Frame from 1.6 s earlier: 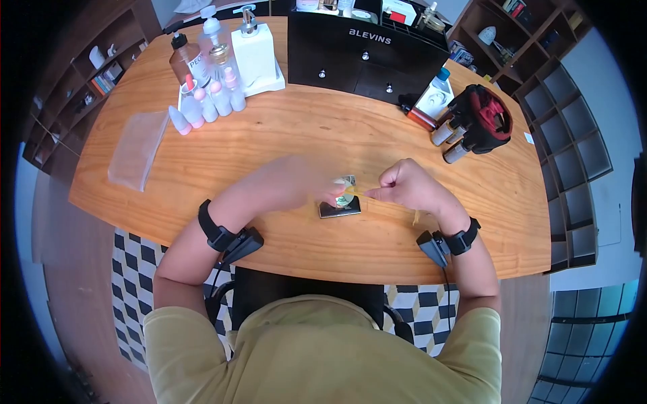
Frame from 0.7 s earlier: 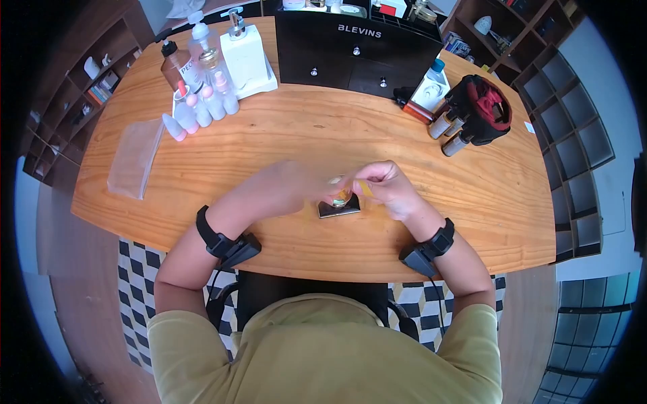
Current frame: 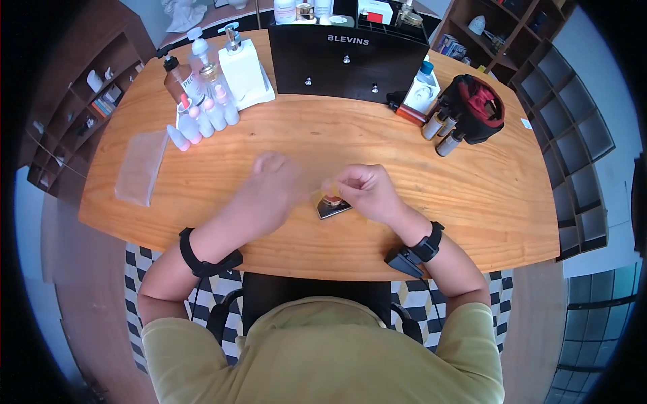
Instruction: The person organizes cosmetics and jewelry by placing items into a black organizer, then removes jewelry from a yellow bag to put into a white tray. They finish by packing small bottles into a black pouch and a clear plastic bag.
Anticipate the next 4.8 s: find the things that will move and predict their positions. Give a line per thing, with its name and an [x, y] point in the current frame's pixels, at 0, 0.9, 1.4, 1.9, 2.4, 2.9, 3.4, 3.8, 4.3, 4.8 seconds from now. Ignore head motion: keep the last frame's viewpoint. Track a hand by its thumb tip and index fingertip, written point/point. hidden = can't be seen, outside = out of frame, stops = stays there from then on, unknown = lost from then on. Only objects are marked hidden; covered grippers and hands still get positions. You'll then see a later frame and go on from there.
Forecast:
black and gold square compact case: [334, 206] [334, 206] [334, 206] [334, 206] [334, 206] [334, 206] [334, 206] [334, 206] [334, 206] [334, 190]
yellow ribbon: [327, 188] [331, 194] [334, 195] [334, 193] [335, 190] [339, 190] [340, 190] [340, 189] [345, 191] [337, 175]
small jar with gold lid: [332, 197] [332, 197] [332, 197] [332, 197] [332, 197] [332, 197] [332, 197] [332, 197] [332, 197] [331, 178]
left hand: [306, 192]/[304, 186] [311, 191]/[315, 184] [325, 192]/[314, 189] [332, 194]/[316, 197] [322, 193]/[312, 195] [299, 194]/[301, 186] [317, 186]/[315, 185] [317, 184]/[310, 184] [325, 207]/[329, 163] [331, 189]/[340, 154]
right hand: [332, 184]/[328, 187] [331, 184]/[331, 184] [334, 189]/[334, 180] [336, 188]/[333, 182] [348, 190]/[350, 188] [364, 183]/[366, 181] [349, 189]/[358, 186] [353, 186]/[358, 189] [375, 156]/[380, 167] [375, 158]/[379, 168]

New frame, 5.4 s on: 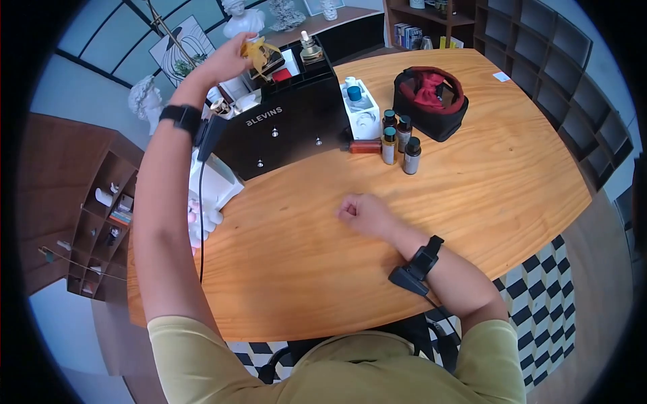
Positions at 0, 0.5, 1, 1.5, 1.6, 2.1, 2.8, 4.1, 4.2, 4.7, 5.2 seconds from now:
black and gold square compact case: [268, 63] [274, 57] [273, 55] [273, 56] [273, 56] [274, 55] [277, 53] [301, 263] stops
yellow ribbon: [257, 53] [265, 46] [276, 42] [269, 43] [269, 43] [272, 41] [267, 44] [293, 262] [292, 262] [293, 262] [290, 256]
small jar with gold lid: [260, 55] [268, 49] [270, 49] [271, 48] [271, 48] hidden hidden [275, 267] [273, 268] [272, 268] hidden
left hand: [256, 63]/[258, 37] [259, 50]/[264, 25] [268, 48]/[271, 37] [260, 54]/[271, 30] [264, 51]/[274, 27] [259, 50]/[268, 38] [275, 64]/[265, 35] [291, 277]/[280, 245] [286, 273]/[278, 247] [284, 272]/[281, 256] [289, 268]/[277, 241]
right hand: [337, 213]/[345, 216] [338, 212]/[345, 215] [338, 212]/[345, 214] [337, 211]/[346, 215] [337, 212]/[346, 215] [336, 212]/[345, 215] [337, 211]/[346, 215] [305, 273]/[295, 249] stops

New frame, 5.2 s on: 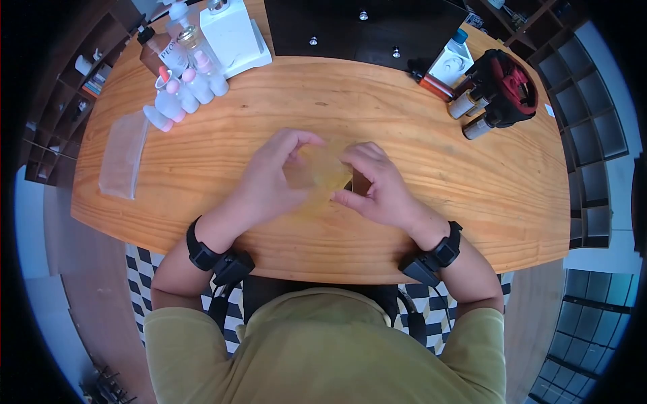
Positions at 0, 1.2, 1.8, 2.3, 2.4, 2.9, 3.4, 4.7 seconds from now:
black and gold square compact case: [337, 182] [335, 184] [329, 188] [338, 188] [337, 188] [329, 191] [321, 179] outside
yellow ribbon: [328, 170] [325, 167] [324, 167] [326, 165] [326, 165] [324, 168] [323, 152] outside
left hand: [318, 186]/[319, 143] [320, 199]/[284, 190] [286, 210]/[258, 193] [321, 202]/[311, 128] [321, 205]/[316, 129] [298, 208]/[296, 140] [286, 185]/[277, 144] outside

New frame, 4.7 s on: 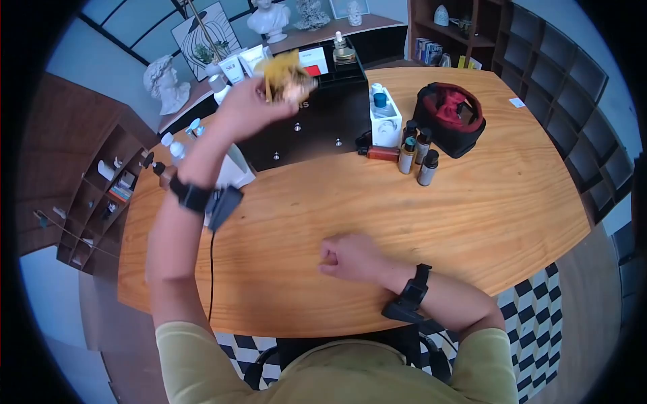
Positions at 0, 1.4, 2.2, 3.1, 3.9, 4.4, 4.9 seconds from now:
black and gold square compact case: [293, 89] [306, 46] [310, 52] [305, 53] [299, 53] [299, 53] [297, 120]
yellow ribbon: [280, 71] [302, 34] [307, 35] [302, 37] [296, 37] [296, 37] [295, 32]
left hand: [294, 110]/[280, 94] [306, 61]/[299, 44] [306, 57]/[303, 45] [292, 54]/[285, 28] [313, 236]/[311, 240] stops
right hand: [323, 267]/[330, 257] [321, 265]/[329, 256] [323, 265]/[330, 258] [320, 265]/[329, 257] [318, 261]/[327, 256] [296, 118]/[313, 104] [288, 57]/[305, 33]

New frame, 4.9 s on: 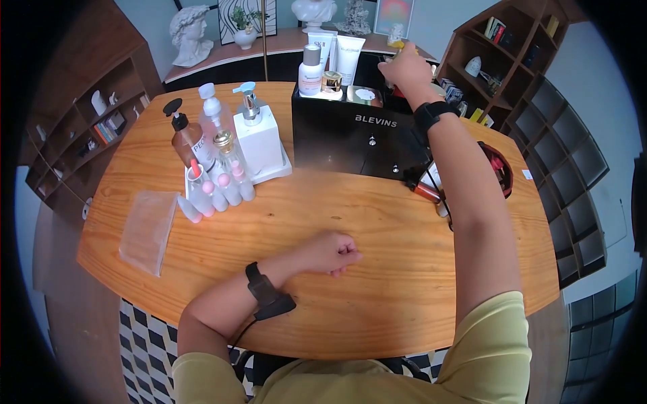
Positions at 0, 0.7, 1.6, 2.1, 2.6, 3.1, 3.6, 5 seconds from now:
black and gold square compact case: [390, 139] [357, 264] [359, 272] [355, 270] [360, 271] [360, 271] [367, 261] [325, 215]
yellow ribbon: [400, 45] [359, 249] [372, 253] [366, 251] [363, 251] [361, 251] [380, 237] [436, 223]
small jar with gold lid: hidden [357, 253] [358, 270] [354, 265] [348, 263] [332, 241] [316, 220] [316, 220]
left hand: [361, 257]/[352, 260] [341, 260]/[353, 234] [362, 266]/[361, 252] [353, 234]/[346, 224] [352, 268]/[347, 245] [338, 252]/[340, 224] [366, 286]/[372, 242] [334, 234]/[317, 180]
right hand: [382, 66]/[407, 51] [357, 279]/[363, 226] [354, 284]/[358, 231] [354, 284]/[358, 233] [362, 252]/[363, 242] [369, 244]/[374, 240] [389, 233]/[387, 226] [358, 232]/[367, 236]

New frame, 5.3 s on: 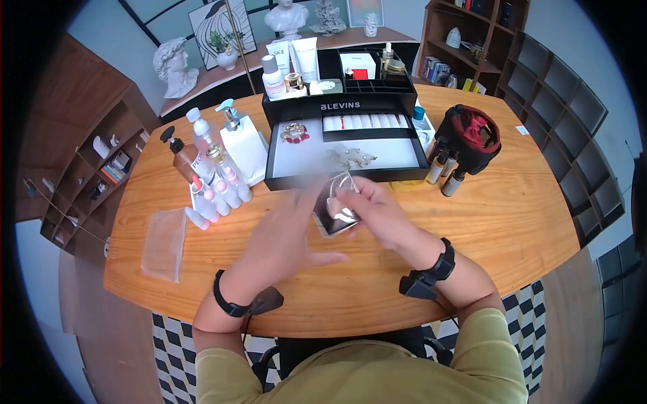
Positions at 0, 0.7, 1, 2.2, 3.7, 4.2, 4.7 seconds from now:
black and gold square compact case: [338, 205] [403, 153] [402, 157] [390, 133] hidden hidden hidden
small jar with gold lid: [302, 204] [302, 204] [302, 204] [302, 204] [314, 98] [323, 79] [325, 79]
black jewelry drawer with white lining: [348, 174] [348, 174] [348, 174] [341, 153] [342, 124] stops
left hand: [337, 248]/[324, 179] [322, 222]/[306, 197] [301, 191]/[295, 174] [288, 181]/[283, 167] [313, 216]/[308, 196] stops
right hand: [336, 191]/[329, 199] [395, 146]/[394, 143] [384, 162]/[385, 143] [334, 168]/[345, 172] [311, 114]/[318, 95] [323, 84]/[316, 67] [324, 82]/[316, 67]

